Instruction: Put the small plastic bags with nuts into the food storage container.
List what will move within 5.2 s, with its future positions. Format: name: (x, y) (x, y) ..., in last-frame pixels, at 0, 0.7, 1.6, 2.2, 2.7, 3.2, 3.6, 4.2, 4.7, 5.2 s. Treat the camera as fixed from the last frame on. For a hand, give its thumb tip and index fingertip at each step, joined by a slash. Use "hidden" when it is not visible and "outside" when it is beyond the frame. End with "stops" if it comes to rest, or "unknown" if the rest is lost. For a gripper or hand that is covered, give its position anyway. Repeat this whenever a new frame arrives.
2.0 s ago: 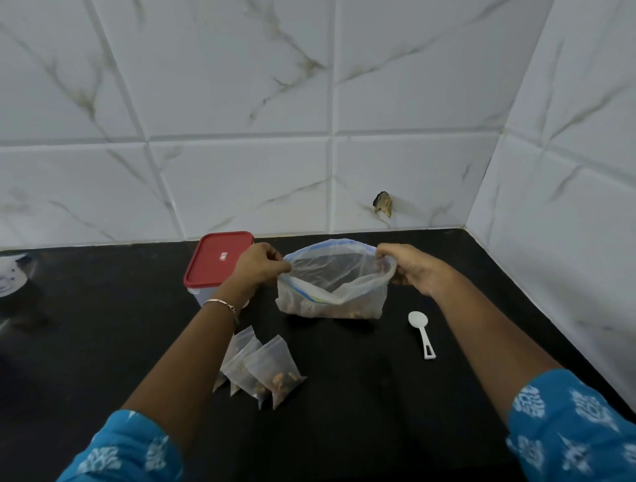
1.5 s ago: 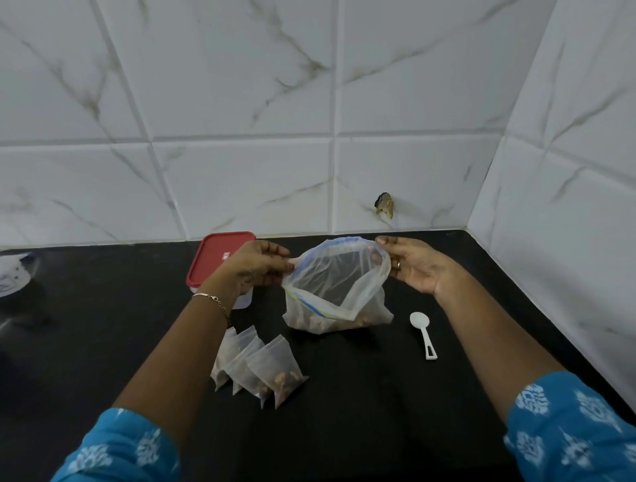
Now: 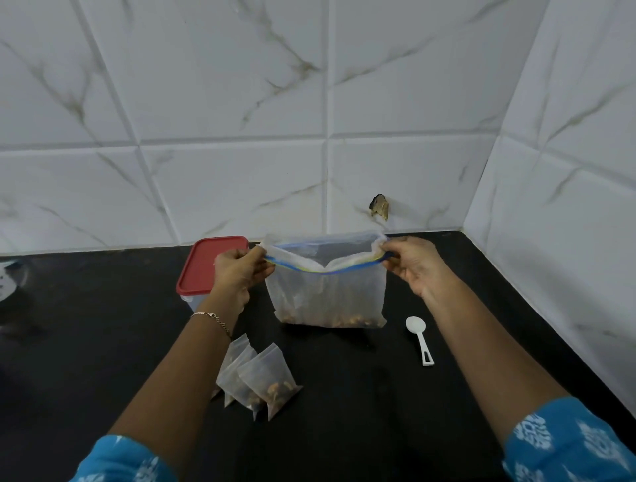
large zip bag of nuts: (327, 285) (325, 282) (332, 270) (323, 269) (331, 274) (337, 279) (322, 277) stops
left hand: (265, 249)/(260, 255) (267, 237)/(272, 234) (272, 235)/(273, 233) (255, 215)/(263, 233) (265, 243)/(262, 238) (282, 230)/(271, 210) (274, 231)/(260, 213) (269, 231)/(259, 216) (270, 229)/(257, 215) (267, 222)/(263, 212)
right hand: (378, 247)/(382, 245) (375, 236)/(383, 228) (393, 219)/(391, 209) (399, 223)/(394, 219) (396, 222)/(399, 216) (299, 225)/(309, 227) (288, 218)/(295, 219) (276, 208)/(286, 232) (289, 208)/(284, 210) (295, 213)/(289, 220)

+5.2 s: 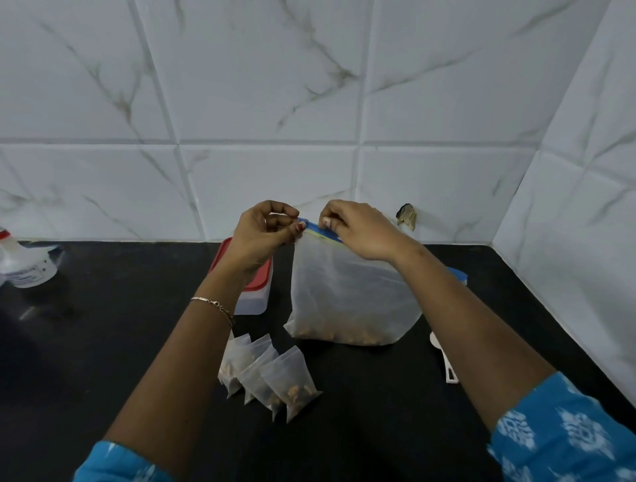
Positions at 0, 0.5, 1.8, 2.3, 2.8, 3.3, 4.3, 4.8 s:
left hand: (301, 226)/(297, 216) (306, 231)/(306, 218) (303, 221)/(302, 214) (306, 215)/(307, 214) (306, 221)/(302, 215) (322, 220)/(325, 216) (341, 223)/(342, 220) (340, 229)/(340, 226)
right hand: (328, 219)/(321, 225) (330, 224)/(325, 224) (340, 225)/(340, 226) (333, 233)/(336, 219) (336, 228)/(338, 221) (338, 229)/(339, 219) (371, 231)/(367, 227) (390, 236)/(386, 236)

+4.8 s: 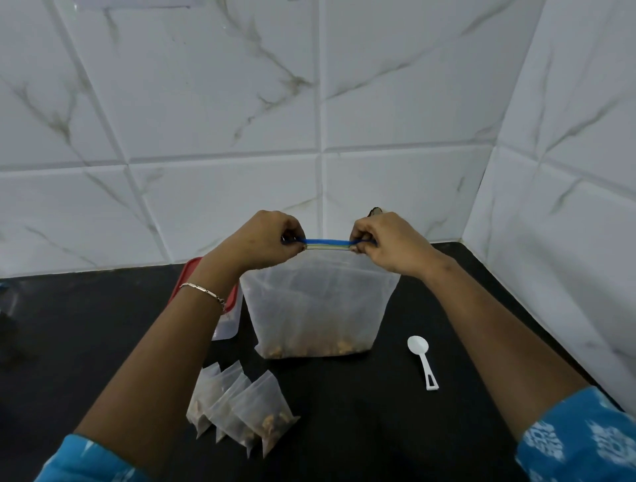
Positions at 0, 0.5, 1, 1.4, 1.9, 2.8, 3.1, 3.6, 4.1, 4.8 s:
large zip bag of nuts: (316, 300) (327, 300) (322, 302) (320, 303) (305, 299) (313, 312) (315, 334) (318, 329) (319, 319) (317, 314)
left hand: (302, 244)/(302, 240) (324, 244)/(324, 239) (321, 244)/(321, 241) (323, 245)/(321, 242) (292, 237)/(285, 243) (293, 303)/(289, 313) (296, 364)/(291, 365) (312, 372)/(306, 363) (293, 341)/(293, 341) (300, 350)/(303, 345)
right hand: (355, 246)/(351, 247) (365, 252)/(363, 249) (382, 251)/(376, 241) (392, 220)/(381, 220) (358, 227)/(350, 234) (353, 302)/(360, 313) (355, 364)/(365, 368) (356, 373)/(354, 366) (355, 338)/(356, 335) (359, 343)/(353, 347)

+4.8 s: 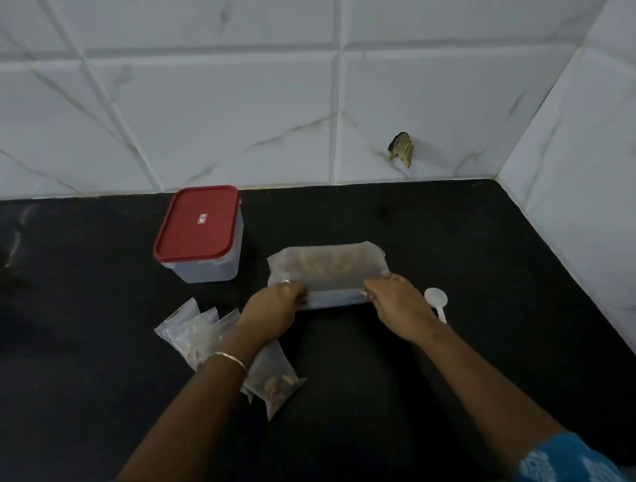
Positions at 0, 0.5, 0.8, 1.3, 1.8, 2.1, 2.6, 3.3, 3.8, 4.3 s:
large zip bag of nuts: (329, 274) (327, 269) (332, 264) (339, 237) (355, 278) stops
clear plastic food container: (204, 260) (204, 260) (204, 260) (204, 260) (204, 260) (207, 259) (293, 257) (384, 337) (383, 322) (389, 321)
red container lid: (199, 223) (199, 223) (199, 223) (199, 223) (199, 223) (197, 222) (277, 209) (387, 298) stops
left hand: (305, 299)/(309, 292) (308, 266)/(290, 246) (302, 258)/(296, 250) (306, 246)/(309, 236) (177, 241)/(138, 239) (173, 248)/(162, 250) (215, 236)/(219, 224) (321, 269)/(336, 260) (353, 354)/(334, 270) (366, 357)/(331, 269)
right hand: (370, 294)/(364, 297) (352, 264)/(363, 246) (358, 254)/(365, 252) (370, 234)/(373, 224) (236, 221)/(243, 220) (221, 233)/(226, 236) (302, 223)/(317, 229) (403, 324)/(455, 307) (347, 311)/(361, 287) (339, 331)/(358, 287)

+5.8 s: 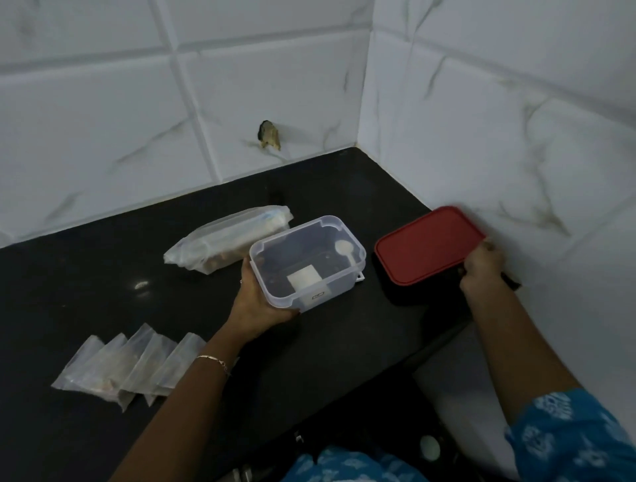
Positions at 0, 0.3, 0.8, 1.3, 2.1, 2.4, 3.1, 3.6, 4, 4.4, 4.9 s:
large zip bag of nuts: (227, 240) (227, 240) (227, 240) (238, 217) (235, 222) (236, 202) (315, 224) (316, 248) (317, 253) stops
red container lid: (430, 245) (424, 259) stops
left hand: (305, 310)/(266, 247) (308, 310)/(273, 249) (263, 315)/(232, 243) (232, 254)/(216, 223) (216, 238)/(204, 234) (213, 215)/(203, 211) (284, 224)/(293, 225) (294, 271)/(295, 255) (289, 266)/(295, 244) (289, 273)/(290, 250) (292, 259)/(290, 251)
right hand: (485, 239)/(469, 245) (469, 254)/(470, 259) (401, 207)/(420, 193) (266, 236)/(253, 214) (261, 224)/(259, 215) (267, 199)/(264, 195) (341, 204)/(340, 195) (327, 256)/(321, 228) (328, 260)/(325, 249) (329, 263)/(329, 249) (325, 252)/(327, 244)

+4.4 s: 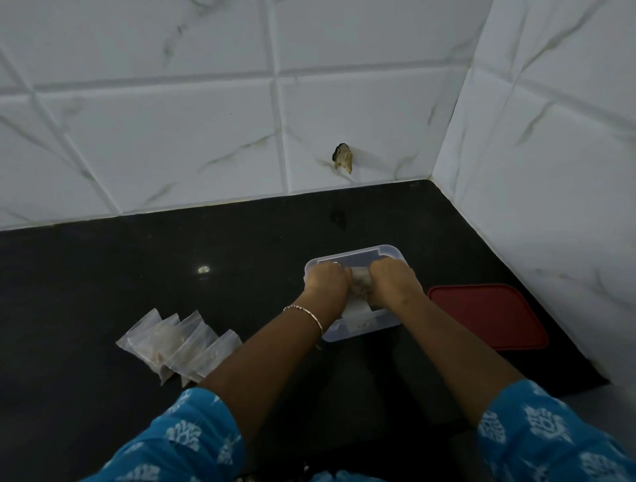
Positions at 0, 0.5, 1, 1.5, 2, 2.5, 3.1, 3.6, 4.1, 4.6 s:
small plastic bag of nuts: (237, 372) (237, 372) (237, 372) (237, 372) (228, 352) (336, 267) (375, 288) (373, 298) stops
small plastic bag of nuts: (218, 354) (218, 354) (218, 354) (218, 354) (213, 350) (304, 270) (352, 290) (344, 299) stops
left hand: (332, 295)/(338, 273) (338, 282)/(338, 273) (290, 262)/(291, 251) (173, 355)/(169, 349) (184, 353)/(182, 350) (277, 264)/(276, 258) (337, 287)/(340, 266) (331, 273)/(330, 254) (174, 309)/(172, 300) (135, 356)/(125, 347)
right hand: (374, 295)/(377, 280) (373, 283)/(376, 275) (307, 257)/(311, 251) (219, 343)/(221, 314) (231, 334)/(231, 332) (349, 259)/(349, 250) (392, 286)/(383, 271) (381, 275)/(380, 257) (226, 313)/(227, 291) (197, 328)/(196, 321)

